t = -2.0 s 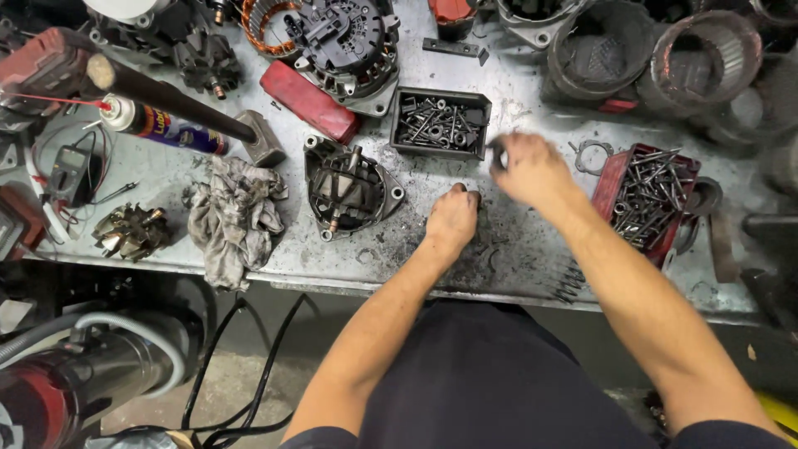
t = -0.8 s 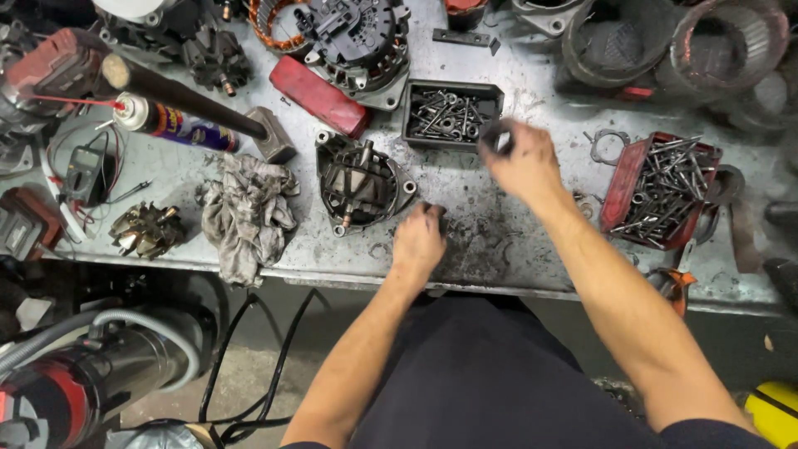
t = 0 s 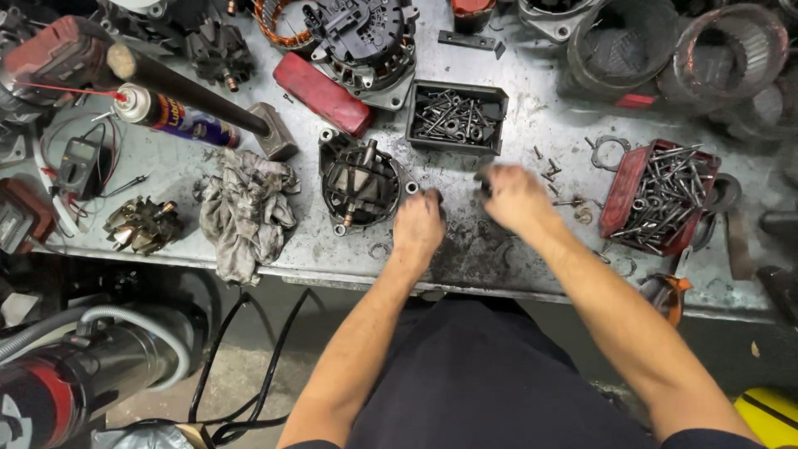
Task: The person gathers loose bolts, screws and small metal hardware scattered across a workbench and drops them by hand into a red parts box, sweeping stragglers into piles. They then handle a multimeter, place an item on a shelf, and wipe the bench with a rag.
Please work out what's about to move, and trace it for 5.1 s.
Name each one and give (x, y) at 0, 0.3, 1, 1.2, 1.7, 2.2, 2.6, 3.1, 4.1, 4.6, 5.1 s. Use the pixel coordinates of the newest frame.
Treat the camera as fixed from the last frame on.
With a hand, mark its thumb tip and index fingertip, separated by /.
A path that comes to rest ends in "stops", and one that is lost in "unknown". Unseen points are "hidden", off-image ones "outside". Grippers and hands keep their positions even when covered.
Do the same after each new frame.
left hand: (435, 211)/(432, 201) (435, 128)/(428, 117) (466, 258)/(457, 246) (471, 255)/(466, 242) (508, 257)/(511, 245) (507, 236)/(505, 238) (501, 233)/(495, 213) (473, 164)/(468, 143) (529, 209)/(533, 197) (524, 199)/(524, 193) (476, 149)/(474, 136)
right hand: (480, 187)/(486, 170) (481, 215)/(480, 203) (488, 141)/(491, 129) (546, 147)/(565, 140) (545, 177)/(547, 171) (538, 185)/(539, 178) (502, 169)/(517, 148) (545, 170)/(557, 155) (574, 203)/(574, 204) (564, 217)/(563, 212) (539, 177)/(537, 164)

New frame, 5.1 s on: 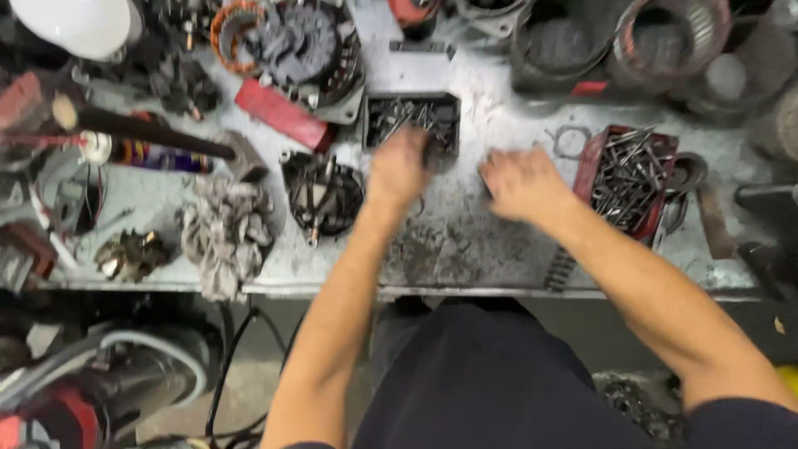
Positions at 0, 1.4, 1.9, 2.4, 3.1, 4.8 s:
row of dark metal bits: (560, 268) (560, 268) (560, 268) (560, 268) (560, 268) outside
left hand: (426, 161)/(423, 148) (516, 140)/(516, 142) (387, 220)/(372, 218) (377, 305)/(375, 295) (362, 307)/(361, 297) (357, 301)/(350, 294)
right hand: (487, 180)/(482, 168) (538, 204)/(541, 204) (469, 178)/(473, 150) (524, 177)/(541, 157) (544, 249)/(571, 258) outside

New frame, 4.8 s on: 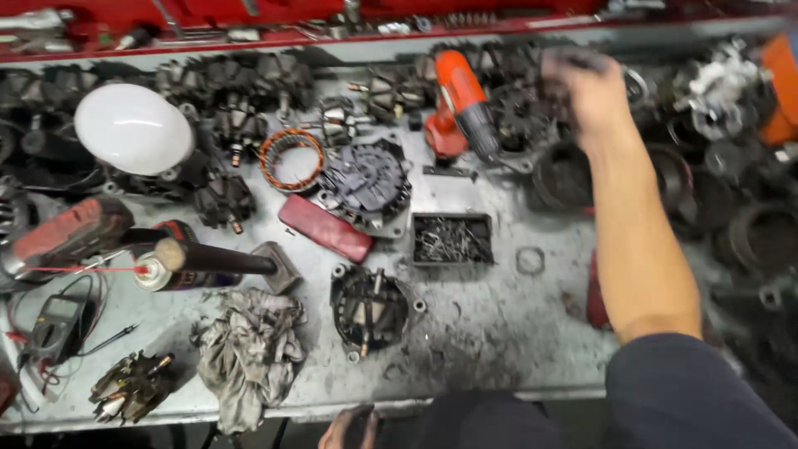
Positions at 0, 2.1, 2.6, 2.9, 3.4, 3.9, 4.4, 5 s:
grey multimeter with test leads: (54, 327) (54, 327) (54, 327) (54, 327) (54, 327) (130, 317) outside outside
left hand: (374, 417)/(368, 409) outside outside outside outside (146, 331)/(118, 316) outside outside

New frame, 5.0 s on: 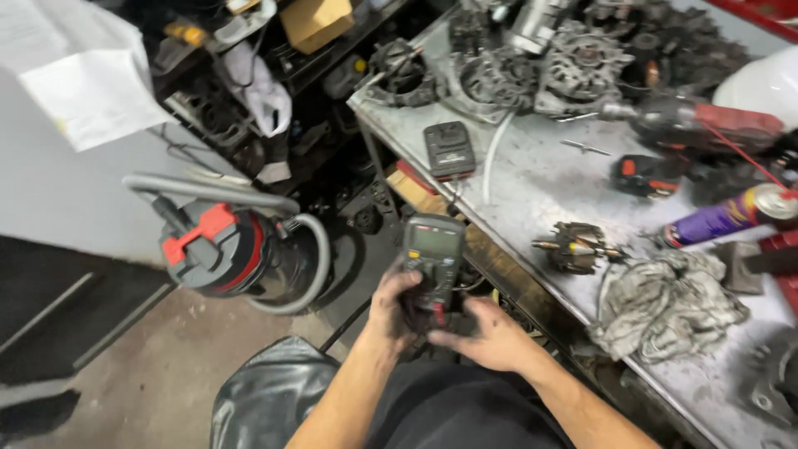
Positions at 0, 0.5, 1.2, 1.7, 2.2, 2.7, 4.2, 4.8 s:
grey multimeter with test leads: (431, 262) (425, 255) (434, 264) (432, 282) (402, 317) (430, 320) (442, 298) (439, 292)
left hand: (418, 281)/(427, 247) (449, 281)/(445, 250) (441, 285)/(447, 252) (420, 307)/(440, 278) (362, 324)/(408, 311) (407, 344)/(425, 304) (424, 299)/(456, 275) (424, 284)/(441, 275)
right hand: (437, 341)/(449, 316) (471, 316)/(481, 305) (463, 313)/(476, 303) (465, 310)/(473, 306) (463, 379)/(471, 353) (477, 363)/(489, 349) (473, 322)/(469, 292) (476, 293)/(464, 292)

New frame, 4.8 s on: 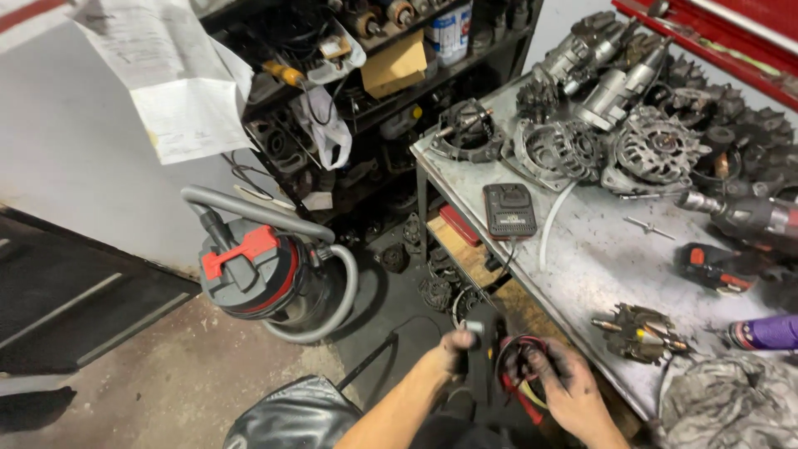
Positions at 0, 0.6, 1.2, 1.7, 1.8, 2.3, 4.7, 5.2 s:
grey multimeter with test leads: (481, 347) (493, 324) (472, 313) (457, 320) (469, 337) (477, 357) (308, 10) outside
left hand: (466, 335)/(483, 328) (499, 362)/(499, 307) (476, 314)/(471, 297) (456, 338)/(434, 300) (464, 355)/(448, 310) (478, 370)/(445, 336) outside outside
right hand: (532, 358)/(519, 354) (516, 341)/(518, 318) (467, 380)/(483, 326) (502, 373)/(506, 344) (510, 371)/(506, 340) (484, 360)/(513, 351) unknown

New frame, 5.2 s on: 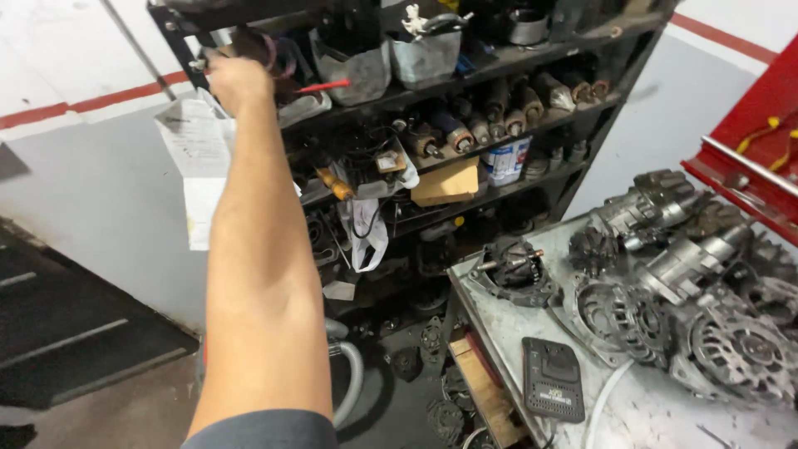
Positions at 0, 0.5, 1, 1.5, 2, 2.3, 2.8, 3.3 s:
left hand: (235, 61)/(218, 54) (262, 45)/(251, 47) (353, 121)/(346, 91) outside outside outside outside outside
right hand: (496, 433)/(497, 424) (431, 315)/(433, 315) outside outside outside outside outside outside

